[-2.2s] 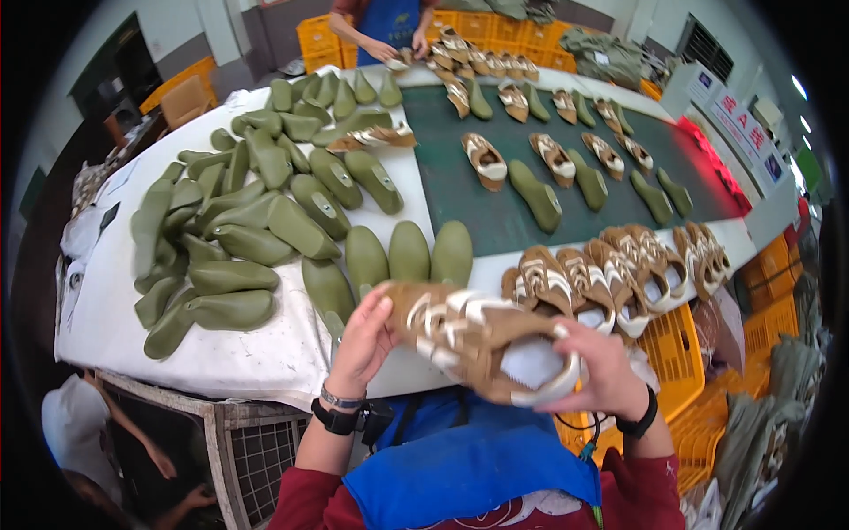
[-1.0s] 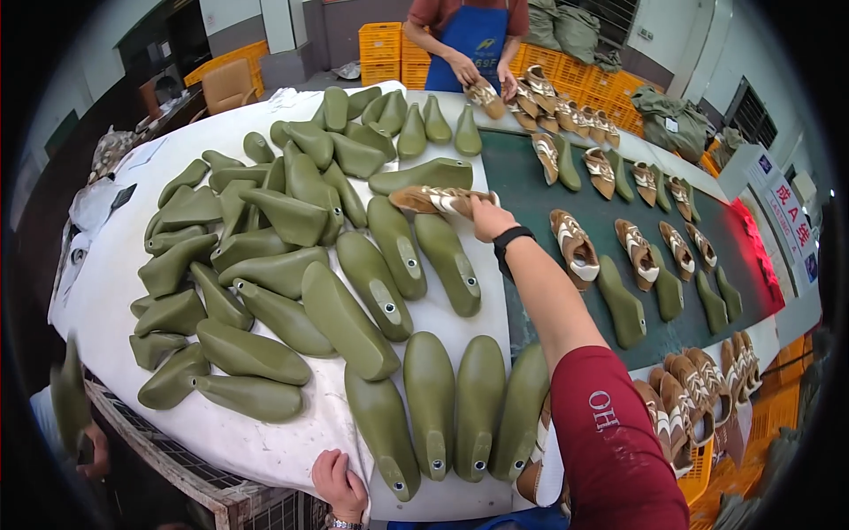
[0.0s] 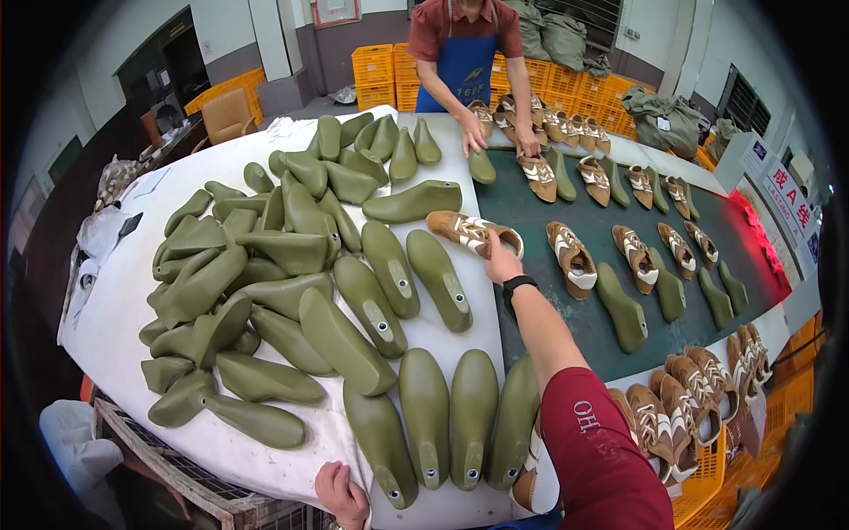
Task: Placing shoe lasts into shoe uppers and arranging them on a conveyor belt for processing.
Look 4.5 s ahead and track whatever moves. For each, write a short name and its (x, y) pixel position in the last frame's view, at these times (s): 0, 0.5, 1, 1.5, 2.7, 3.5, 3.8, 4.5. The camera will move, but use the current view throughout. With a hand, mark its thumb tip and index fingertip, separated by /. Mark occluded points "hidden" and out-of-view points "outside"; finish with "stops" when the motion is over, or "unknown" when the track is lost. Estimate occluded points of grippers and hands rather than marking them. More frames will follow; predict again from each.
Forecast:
brown and white shoe upper: (474, 235) (537, 273) (792, 380) (625, 515) (625, 503) (633, 494) (575, 490) (630, 482)
green shoe last: (439, 278) (439, 278) (439, 278) (443, 281) (569, 308) stops
left hand: (352, 485)/(347, 470) (349, 469)/(345, 455) (370, 478)/(368, 464) (450, 284)/(435, 246) (608, 432)/(648, 383) (566, 529)/(589, 478) (518, 511)/(528, 469) outside/(535, 459)
right hand: (490, 260)/(493, 237) (560, 248)/(556, 235) (781, 421)/(791, 400) outside/(603, 528) (608, 511)/(608, 516) outside outside/(611, 491) (611, 488)/(639, 461)

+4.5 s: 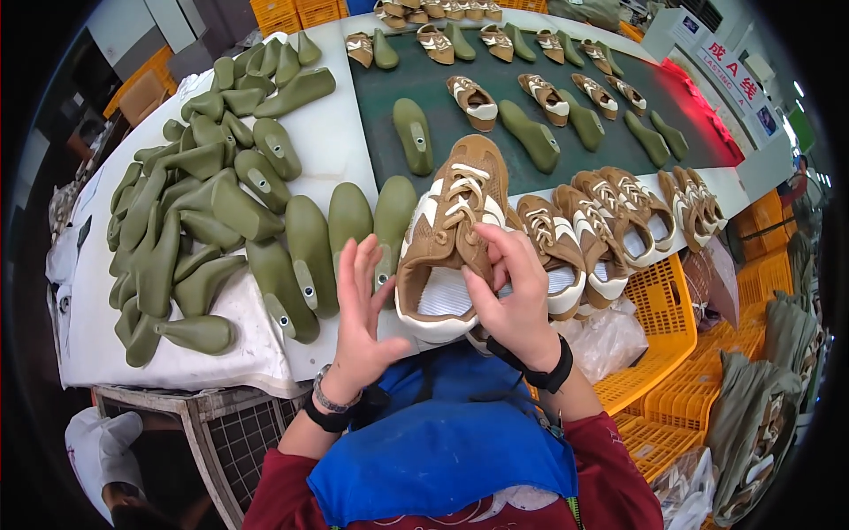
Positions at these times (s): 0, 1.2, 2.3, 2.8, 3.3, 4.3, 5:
brown and white shoe upper: (431, 250) (431, 250) (431, 250) (431, 250) (428, 256) (438, 273) (435, 272)
brown and white shoe upper: (454, 238) (395, 246) (374, 114) (398, 105) stops
left hand: (403, 336)/(360, 238) (401, 332)/(366, 293) (357, 132)/(350, 113) (386, 293)/(391, 246) (437, 348)/(450, 306) (415, 341)/(402, 298) (409, 273)/(394, 237)
right hand: (472, 275)/(477, 227) (564, 269)/(579, 238) (539, 362)/(543, 360) (542, 342)/(548, 346) (544, 343)/(550, 346) (543, 348)/(550, 347) (547, 347)/(555, 341)

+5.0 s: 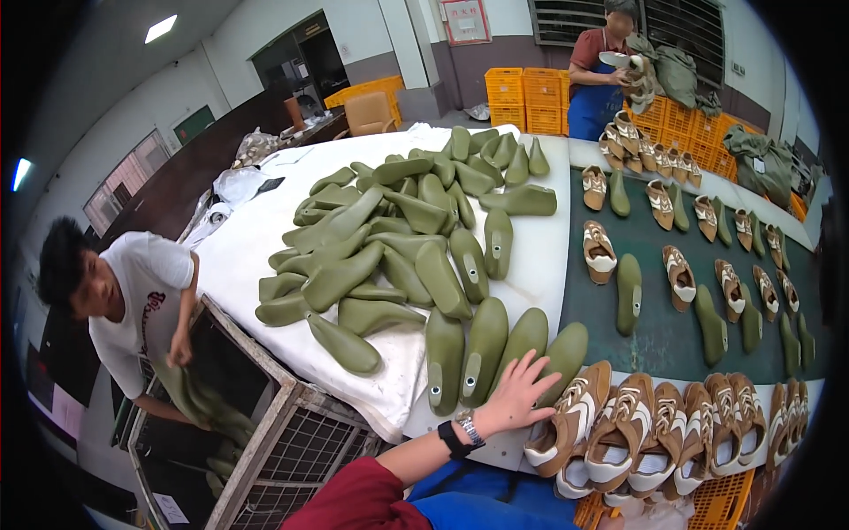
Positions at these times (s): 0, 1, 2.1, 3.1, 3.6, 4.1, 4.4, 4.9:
green shoe last: hidden hidden (602, 291) (578, 290) stops
left hand: (551, 404)/(557, 372) (547, 393)/(550, 365) (541, 383)/(557, 348) (567, 294)/(547, 278) (568, 305)/(570, 276) (569, 299)/(563, 277) (571, 298)/(564, 279) (575, 298)/(570, 282)

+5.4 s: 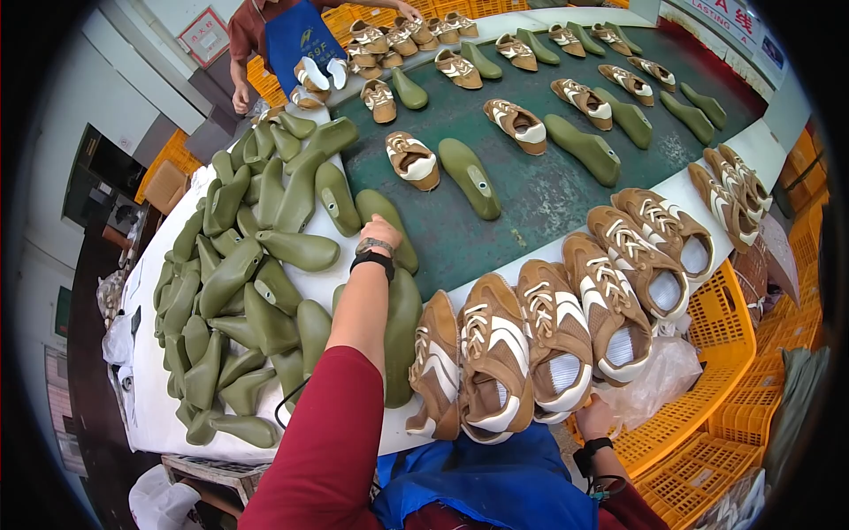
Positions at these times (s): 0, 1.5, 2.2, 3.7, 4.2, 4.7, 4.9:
green shoe last: (386, 228) (413, 224) stops
left hand: (390, 232)/(376, 222) (384, 276)/(371, 236) (394, 364)/(373, 351) (395, 377)/(378, 357) stops
right hand: (579, 403)/(589, 401) (581, 399)/(590, 396) (586, 394)/(593, 391) (577, 396)/(579, 395) (577, 397)/(578, 391) stops

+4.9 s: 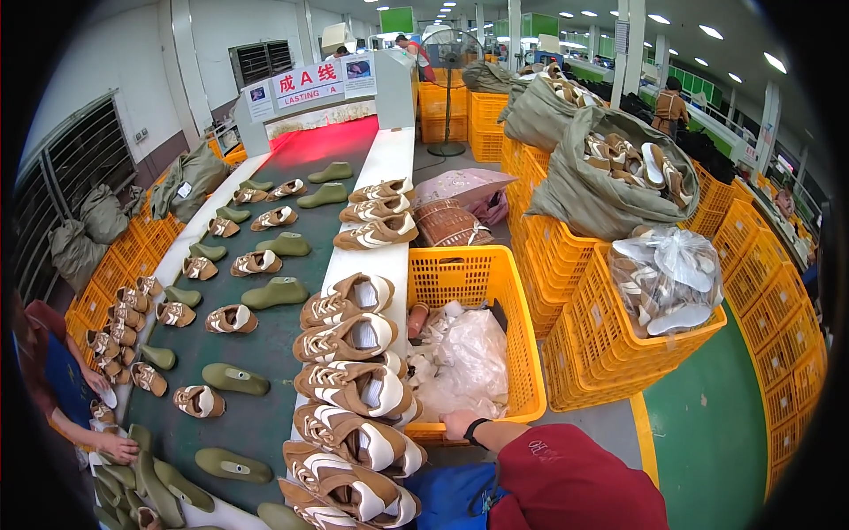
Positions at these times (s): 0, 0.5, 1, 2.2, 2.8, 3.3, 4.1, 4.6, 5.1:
brown and white shoe upper: (322, 510) (322, 510) (322, 510) (322, 510) (322, 510) (322, 510) outside (208, 470) (190, 461)
left hand: outside outside outside outside outside outside outside (230, 489)/(222, 487) (205, 464)/(198, 459)
right hand: (446, 434)/(444, 423) (448, 430)/(444, 424) (448, 433)/(448, 428) (448, 431)/(448, 427) (446, 436)/(452, 432) (454, 427)/(457, 422) (451, 427)/(451, 422) (453, 430)/(453, 423) (463, 433)/(463, 424)

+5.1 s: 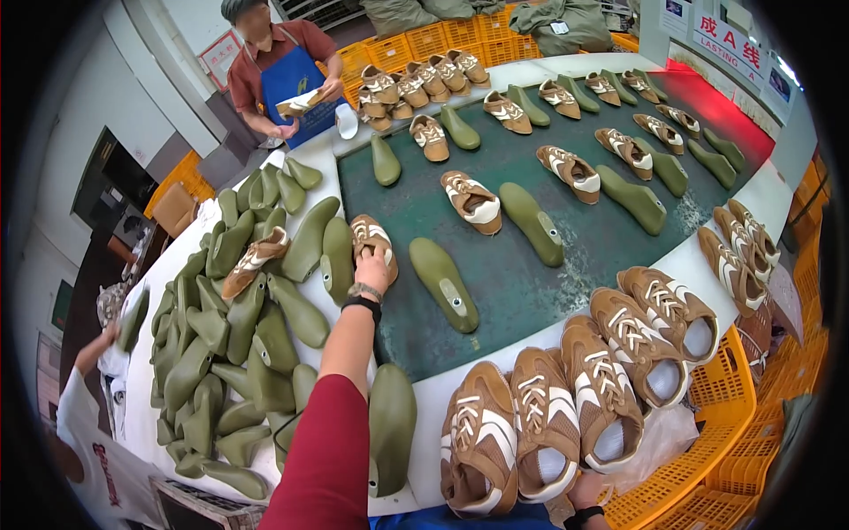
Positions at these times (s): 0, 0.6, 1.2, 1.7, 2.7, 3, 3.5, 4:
green shoe last: (235, 478) (235, 478) (235, 478) (235, 478) (235, 478) (244, 477) (260, 471) (286, 475)
left hand: (384, 261)/(382, 252) (354, 467)/(349, 433) (365, 445)/(338, 426) (360, 449)/(339, 434) (328, 467)/(305, 442) (240, 471)/(235, 451) (260, 481)/(251, 471) (282, 460)/(269, 446)
right hand: (566, 474)/(575, 469) (572, 463)/(583, 453) (409, 523)/(405, 505) (373, 441)/(375, 422) (374, 458)/(374, 440) stops

